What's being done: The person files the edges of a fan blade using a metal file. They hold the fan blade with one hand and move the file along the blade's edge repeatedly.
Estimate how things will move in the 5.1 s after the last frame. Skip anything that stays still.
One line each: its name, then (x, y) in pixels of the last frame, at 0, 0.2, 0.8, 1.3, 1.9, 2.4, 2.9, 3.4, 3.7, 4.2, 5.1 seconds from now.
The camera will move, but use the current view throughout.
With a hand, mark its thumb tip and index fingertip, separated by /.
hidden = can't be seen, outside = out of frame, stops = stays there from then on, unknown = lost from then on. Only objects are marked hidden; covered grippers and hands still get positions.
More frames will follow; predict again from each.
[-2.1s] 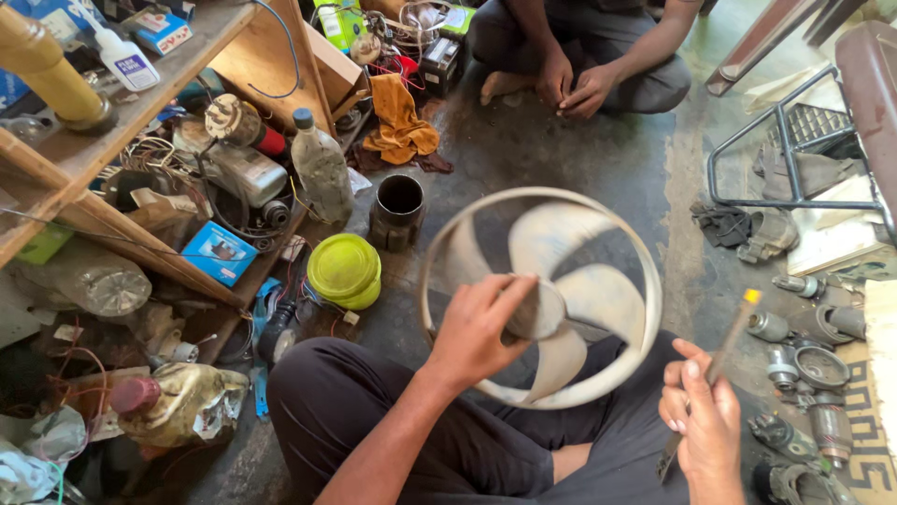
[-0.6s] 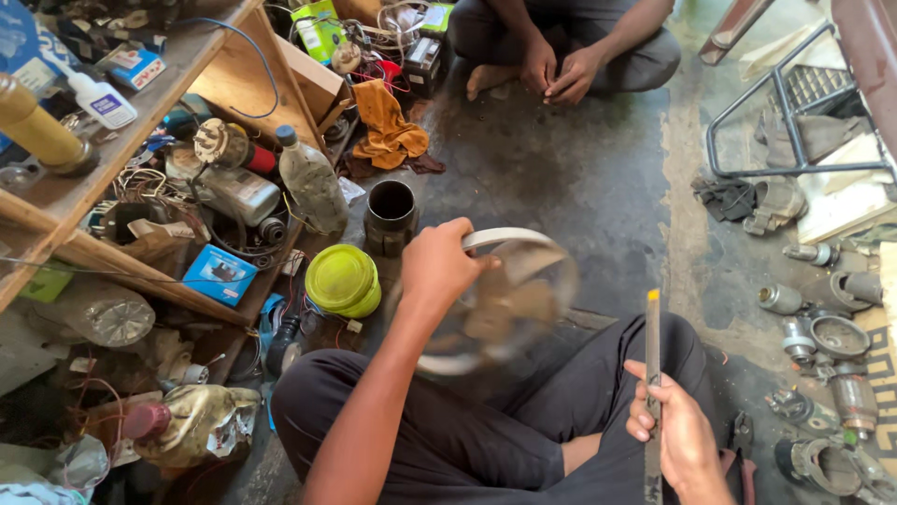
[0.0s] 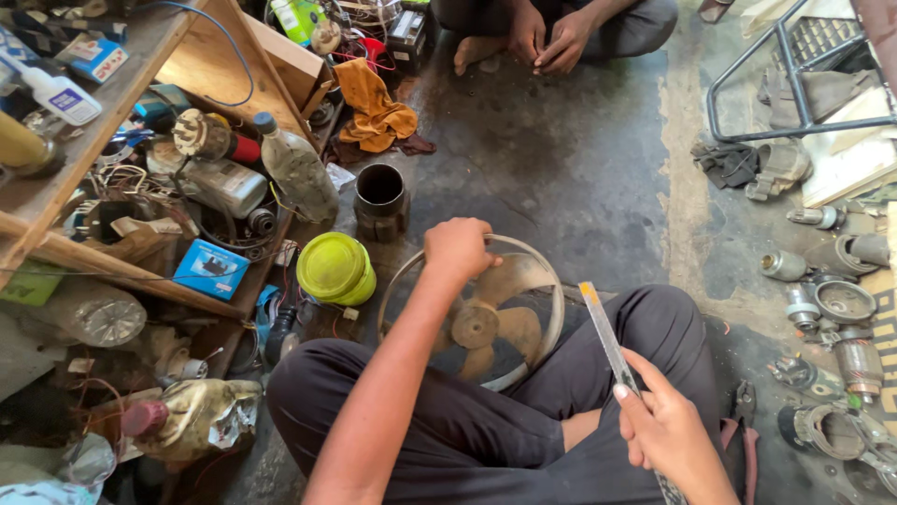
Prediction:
flat metal file with yellow tip: (625, 384) (620, 391) (601, 348) (598, 352) (592, 345) (579, 312) (574, 304) (575, 305) (587, 318) (580, 316) (587, 340)
left hand: (499, 264)/(484, 244) (500, 263)/(489, 241) (527, 283)/(521, 259) (525, 282)/(501, 253) (525, 282)/(505, 257) (533, 286)/(509, 253) (532, 286)/(509, 254) (532, 286)/(512, 254) (542, 290)/(525, 257) (540, 290)/(520, 261) (521, 284)/(501, 257)
right hand: (619, 396)/(617, 358) (612, 403)/(623, 356) (621, 394)/(617, 345) (622, 402)/(617, 361) (614, 395)/(608, 353) (594, 348)/(585, 322) (586, 330)/(579, 311) (592, 330)/(581, 310) (606, 346)/(597, 324) (598, 342)/(591, 324) (609, 382)/(600, 354)

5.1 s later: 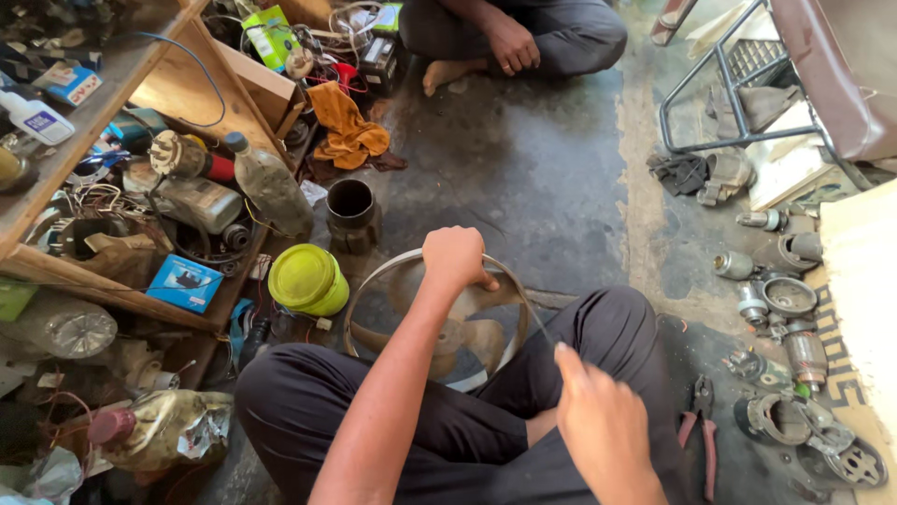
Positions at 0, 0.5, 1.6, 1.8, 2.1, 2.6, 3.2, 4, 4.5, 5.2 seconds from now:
flat metal file with yellow tip: (549, 339) (539, 333) (531, 304) (535, 335) (531, 306) (552, 322) (531, 313) (538, 342) (538, 344) (542, 321)
right hand: (570, 378)/(562, 352) (561, 370)/(550, 344) (544, 330)/(536, 312) (558, 376)/(547, 346) (543, 328)/(537, 310) (574, 351)/(570, 334) (545, 353)/(535, 319) (570, 399)/(555, 358) (570, 401)/(554, 360) (572, 360)/(560, 331)

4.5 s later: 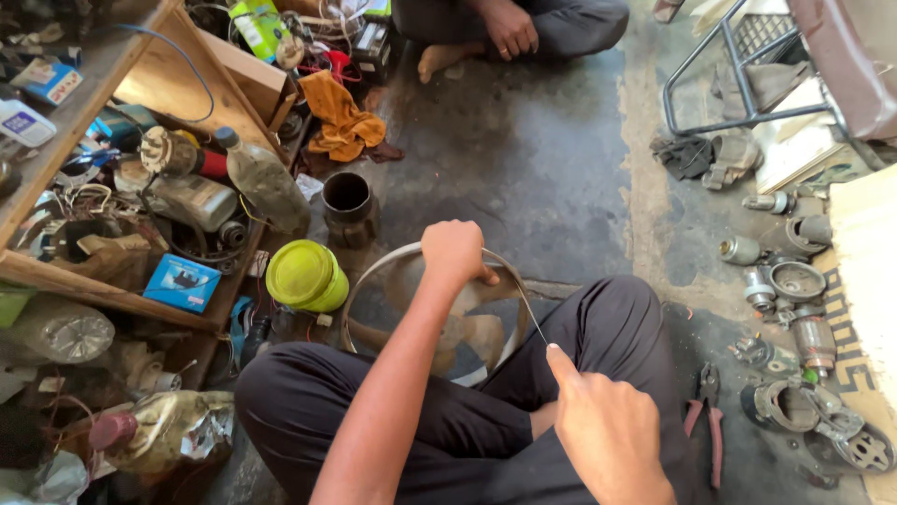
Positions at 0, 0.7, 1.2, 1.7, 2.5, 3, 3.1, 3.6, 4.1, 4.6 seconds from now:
flat metal file with yellow tip: (541, 335) (545, 313) (527, 298) (529, 301) (543, 325) (539, 319) (529, 298) stops
right hand: (574, 392)/(558, 351) (576, 352)/(563, 322) (538, 327)/(529, 299) (544, 329)/(535, 303) (569, 366)/(555, 332) (565, 359)/(551, 326) (548, 332)/(536, 301) (550, 337)/(537, 304) stops

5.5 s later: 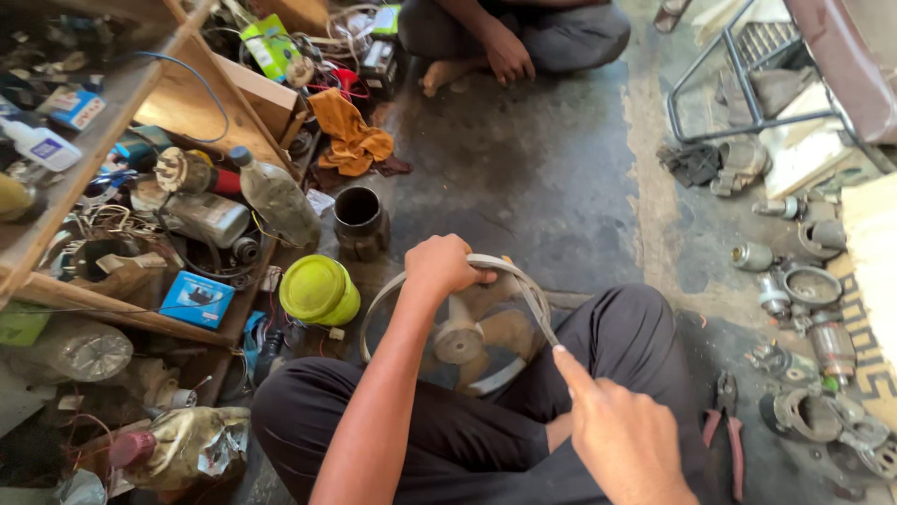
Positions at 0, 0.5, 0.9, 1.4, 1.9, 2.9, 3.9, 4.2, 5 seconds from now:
flat metal file with yellow tip: (549, 335) (542, 320) (545, 322) (541, 318) (540, 315) (527, 289) (527, 294) (539, 323) (537, 327)
left hand: (494, 280)/(464, 270) (506, 294)/(488, 270) (500, 287)/(480, 265) (499, 289)/(476, 268) (500, 291)/(477, 274) (504, 295)/(480, 271) (506, 301)/(478, 280) (507, 298)/(481, 280) (497, 293)/(471, 276)
right hand: (582, 399)/(562, 348) (574, 377)/(553, 332) (577, 382)/(555, 330) (575, 382)/(551, 330) (570, 379)/(547, 329) (561, 348)/(541, 302) (558, 358)/(539, 312) (571, 390)/(549, 333) (567, 395)/(544, 334)

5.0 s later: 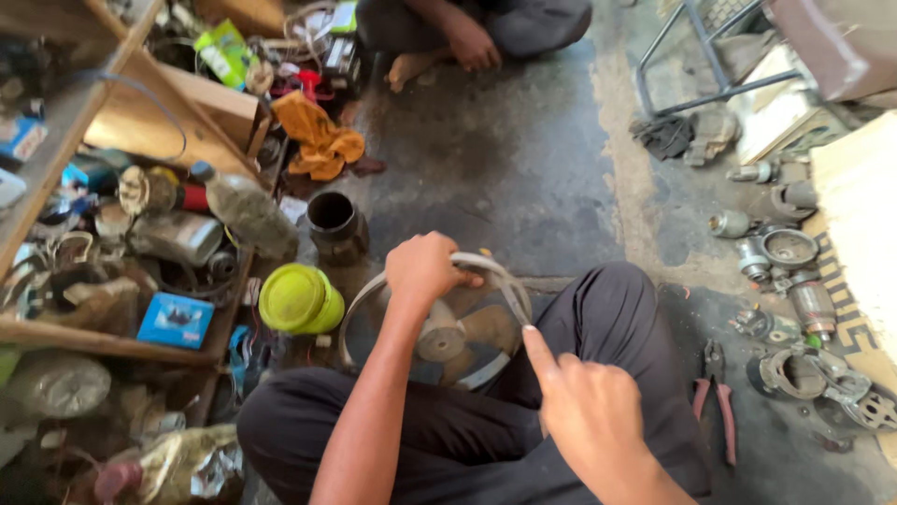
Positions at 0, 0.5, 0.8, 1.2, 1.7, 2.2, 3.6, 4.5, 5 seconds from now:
flat metal file with yellow tip: (521, 316) (530, 325) (522, 305) (516, 290) (520, 299) (527, 312) (524, 321) (525, 315) (534, 319)
right hand: (557, 380)/(529, 322) (565, 395)/(540, 332) (558, 369)/(532, 318) (551, 339)/(528, 300) (558, 360)/(532, 317) (555, 386)/(538, 327) (560, 388)/(536, 336) (567, 368)/(539, 326) (575, 366)/(549, 323)

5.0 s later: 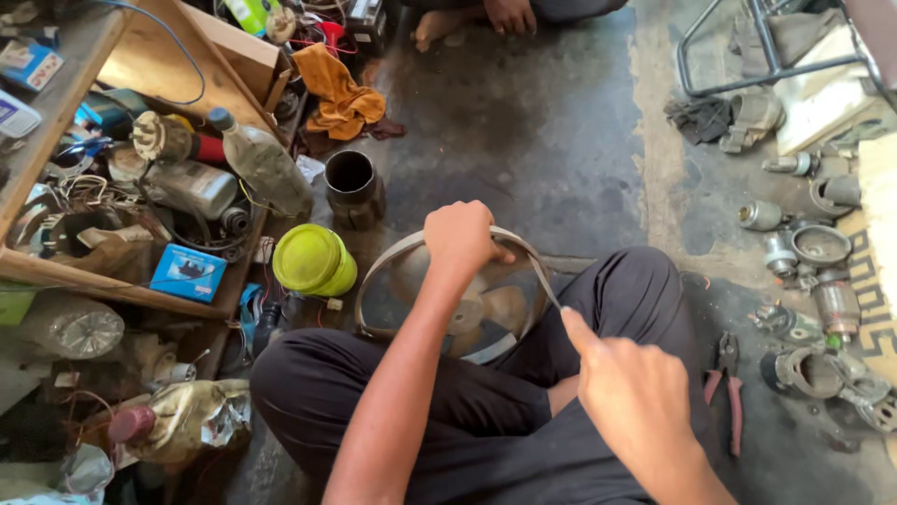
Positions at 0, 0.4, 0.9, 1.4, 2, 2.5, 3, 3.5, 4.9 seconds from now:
flat metal file with yellow tip: (552, 297) (547, 299) (549, 302) (549, 285) (547, 271) (541, 275) (544, 292) (544, 292) (563, 322)
left hand: (506, 262)/(479, 241) (505, 263)/(479, 240) (513, 271)/(486, 250) (518, 277)/(496, 254) (516, 273)/(491, 245) (508, 269)/(487, 242) (505, 276)/(480, 254) (512, 286)/(489, 263) (521, 269)/(502, 247)
right hand: (591, 348)/(567, 303) (582, 362)/(560, 314) (582, 366)/(562, 312) (579, 341)/(561, 297) (577, 318)/(560, 278) (576, 334)/(556, 293) (579, 353)/(556, 302) (575, 355)/(551, 303) (595, 381)/(574, 327)

